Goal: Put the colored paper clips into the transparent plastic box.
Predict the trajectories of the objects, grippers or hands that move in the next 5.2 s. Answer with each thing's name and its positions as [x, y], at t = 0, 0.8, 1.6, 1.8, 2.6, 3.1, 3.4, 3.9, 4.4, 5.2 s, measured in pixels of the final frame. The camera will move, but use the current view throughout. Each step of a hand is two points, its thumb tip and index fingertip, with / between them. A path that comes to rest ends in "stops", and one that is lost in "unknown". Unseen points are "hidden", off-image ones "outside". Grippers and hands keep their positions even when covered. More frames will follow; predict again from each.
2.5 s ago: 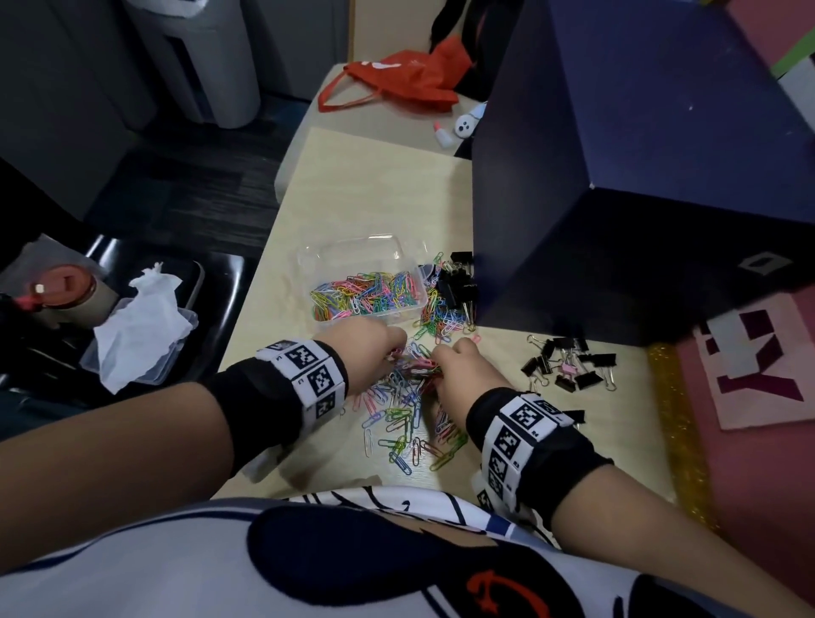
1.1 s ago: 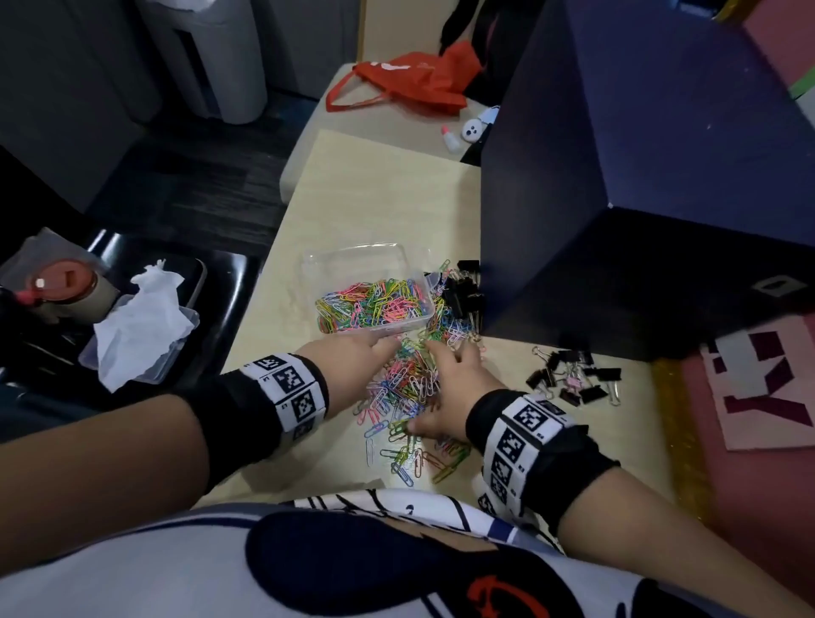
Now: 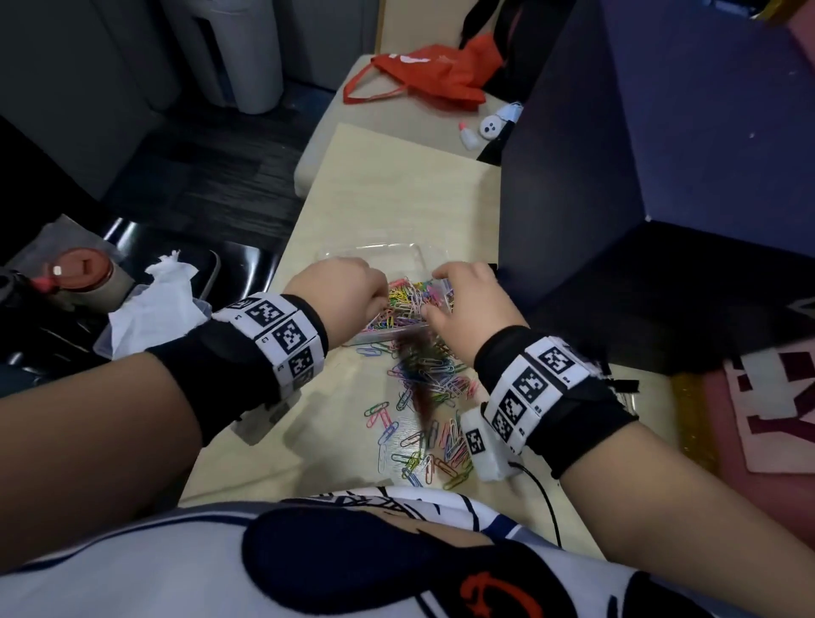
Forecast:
bunch of colored paper clips: [407, 303] [433, 426] [439, 423] [437, 412] [447, 337] [410, 298] [400, 315] stops
left hand: [386, 298]/[382, 296] [401, 446]/[412, 379] [412, 449]/[418, 385] [415, 416]/[419, 388] [380, 310]/[375, 299] [391, 315]/[395, 291] [390, 342]/[383, 326] [414, 364]/[410, 341] [412, 447]/[405, 379] [407, 332]/[409, 328]
right hand: [425, 304]/[431, 277] [446, 372]/[445, 345] [442, 462]/[461, 379] [447, 430]/[439, 392] [447, 347]/[444, 329] [435, 300]/[422, 284] [446, 339]/[414, 310] [473, 395]/[441, 368] [428, 436]/[447, 369] [459, 346]/[452, 341]

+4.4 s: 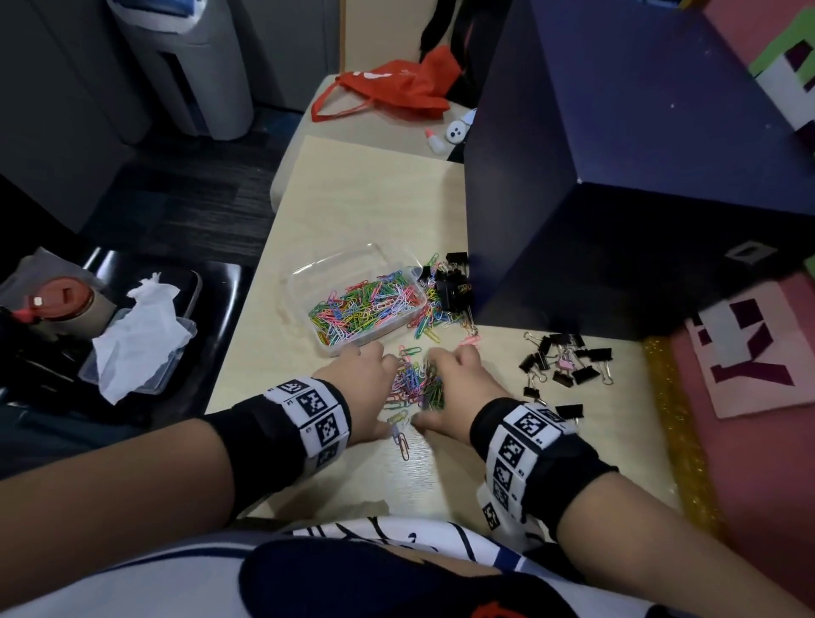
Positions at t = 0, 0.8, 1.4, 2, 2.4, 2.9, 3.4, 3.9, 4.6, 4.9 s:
left hand: [398, 431]/[386, 368] [383, 319]/[384, 316] [362, 385]/[368, 364] [367, 389]/[367, 389] [378, 400]/[379, 391] [373, 374]/[387, 374] [351, 296]/[358, 286] [386, 378]/[399, 362] [379, 362]/[380, 359] [361, 301]/[363, 298]
right hand: [413, 418]/[427, 355] [433, 328]/[427, 325] [387, 392]/[409, 344] [439, 386]/[433, 373] [477, 405]/[446, 391] [478, 389]/[461, 394] [383, 290]/[382, 274] [475, 408]/[480, 377] [426, 383]/[424, 369] [395, 313]/[394, 307]

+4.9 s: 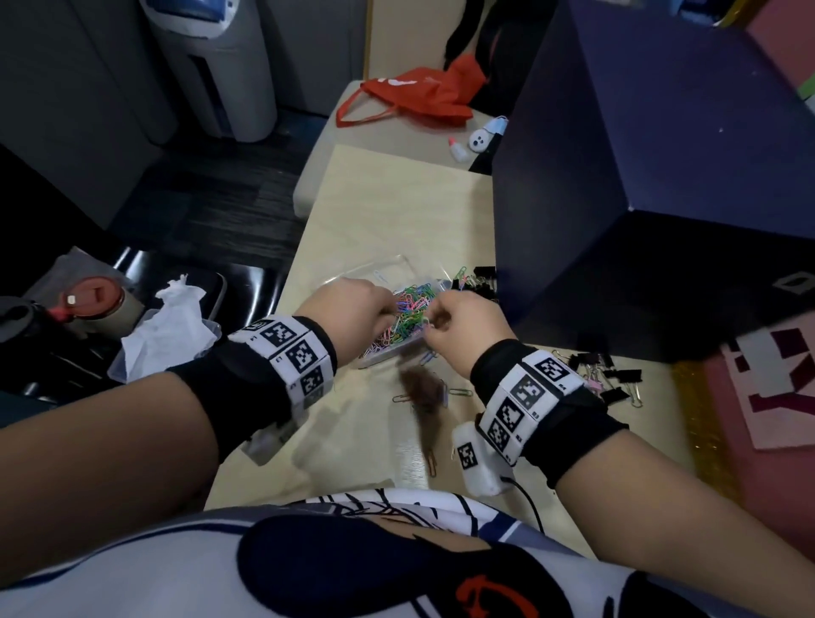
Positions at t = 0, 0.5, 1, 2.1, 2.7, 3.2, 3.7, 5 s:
transparent plastic box: [386, 306] [388, 337] [391, 357] [379, 344] [367, 295] [387, 284] stops
black binder clip: hidden hidden hidden hidden hidden hidden [487, 341] [553, 370]
left hand: [394, 315]/[394, 311] [364, 328]/[361, 333] [349, 314]/[359, 311] [310, 302]/[312, 304] [297, 282]/[297, 290] [394, 311]/[393, 307] [424, 404]/[436, 375] [417, 368]/[424, 344]
right hand: [427, 328]/[426, 322] [438, 347]/[427, 348] [444, 360]/[434, 361] [435, 397]/[437, 366] [432, 414]/[420, 400] [436, 387]/[430, 359] [475, 388]/[466, 373] [561, 376]/[538, 359]

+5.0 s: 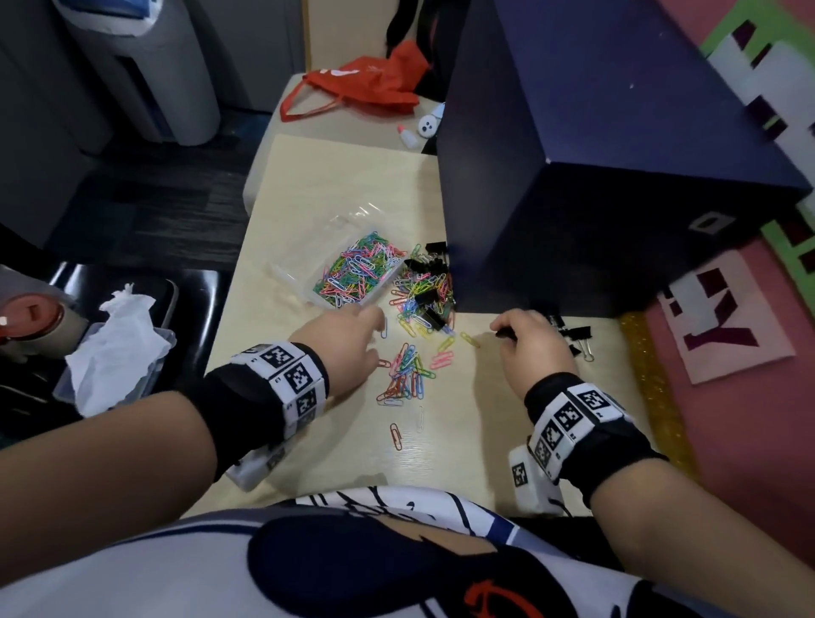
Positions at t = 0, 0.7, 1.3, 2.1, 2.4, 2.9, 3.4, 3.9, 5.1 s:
bunch of colored paper clips: [420, 303] [420, 303] [420, 303] [420, 303] [420, 303] [405, 350] [400, 366] stops
black binder clip: [507, 334] [526, 338] hidden hidden hidden hidden hidden hidden hidden
black binder clip: [433, 319] [433, 319] [421, 313] [416, 325] [415, 329] [386, 335] [366, 327] [354, 329] hidden
left hand: [374, 347]/[380, 323] [424, 327]/[437, 310] [423, 319]/[411, 306] [401, 317]/[412, 305] [406, 336]/[405, 314] [384, 338]/[382, 332] [370, 331]/[368, 328] [366, 331]/[356, 329] [376, 320]/[386, 305]
right hand: [515, 339]/[492, 325] [520, 382]/[486, 351] [468, 366]/[444, 340] [528, 327]/[542, 318] [478, 337]/[472, 322] [429, 318]/[417, 278] [426, 359]/[403, 338] [432, 336]/[409, 304] [433, 327]/[425, 316]

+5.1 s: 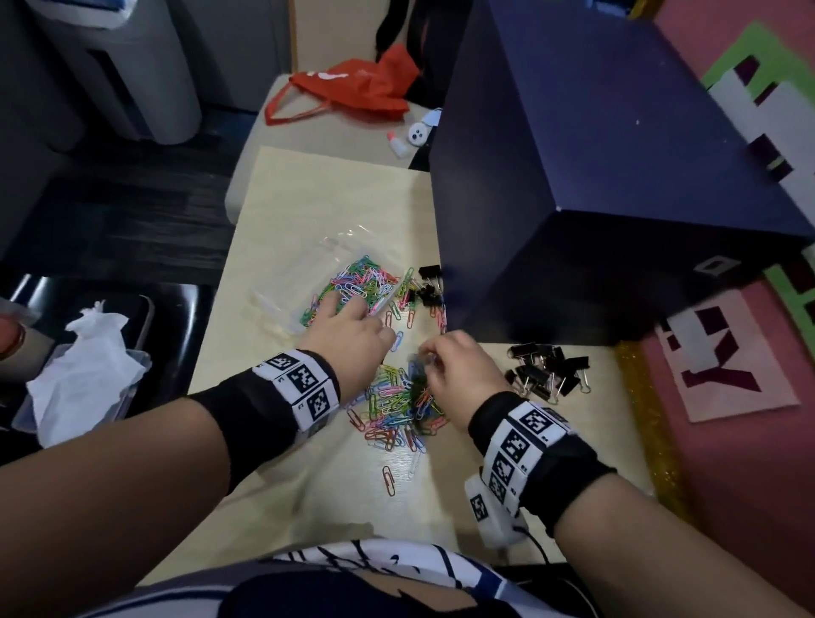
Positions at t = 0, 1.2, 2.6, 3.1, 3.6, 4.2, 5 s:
black binder clip: [430, 271] [430, 271] [430, 271] [430, 271] [430, 271] [420, 289] [414, 360]
left hand: [368, 355]/[378, 338] [387, 356]/[376, 349] [309, 326]/[323, 313] [323, 323]/[333, 306] [375, 371]/[390, 356] [380, 390]/[405, 373] [355, 377]/[378, 368]
right hand: [428, 362]/[419, 348] [446, 347]/[442, 340] [405, 305]/[398, 285] [383, 363]/[376, 342] [427, 375]/[414, 367] [410, 317]/[408, 301] [427, 363]/[413, 349]

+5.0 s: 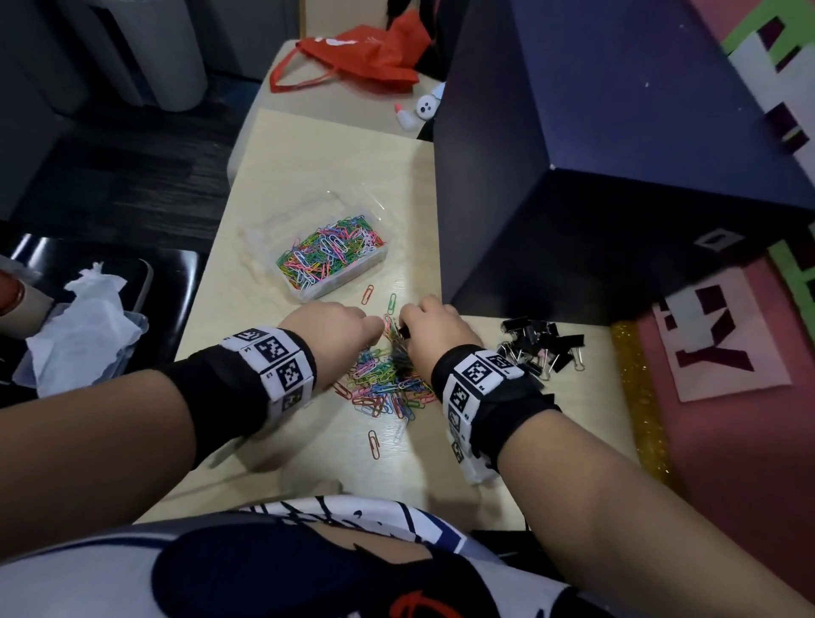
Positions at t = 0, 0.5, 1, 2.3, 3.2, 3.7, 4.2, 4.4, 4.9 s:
transparent plastic box: [318, 245] [318, 245] [318, 245] [318, 245] [357, 258] stops
bunch of colored paper clips: [385, 382] [385, 382] [385, 382] [396, 382] [378, 382] [380, 370] [383, 304] [371, 261] [363, 266]
black binder clip: [405, 330] [478, 327] hidden hidden hidden hidden hidden hidden hidden
left hand: [345, 344]/[368, 336] [396, 311]/[410, 301] [445, 333]/[456, 309] [373, 356]/[370, 349] [339, 344]/[352, 298] [364, 380]/[365, 353] [362, 317]/[367, 295] [354, 273]/[355, 249] [341, 301]/[347, 284]
right hand: [418, 334]/[405, 319] [480, 318]/[470, 311] [462, 340]/[460, 328] [436, 360]/[410, 342] [404, 404]/[429, 340] [392, 379]/[389, 359] [402, 311]/[398, 295] [393, 264]/[388, 244] [407, 302]/[381, 280]

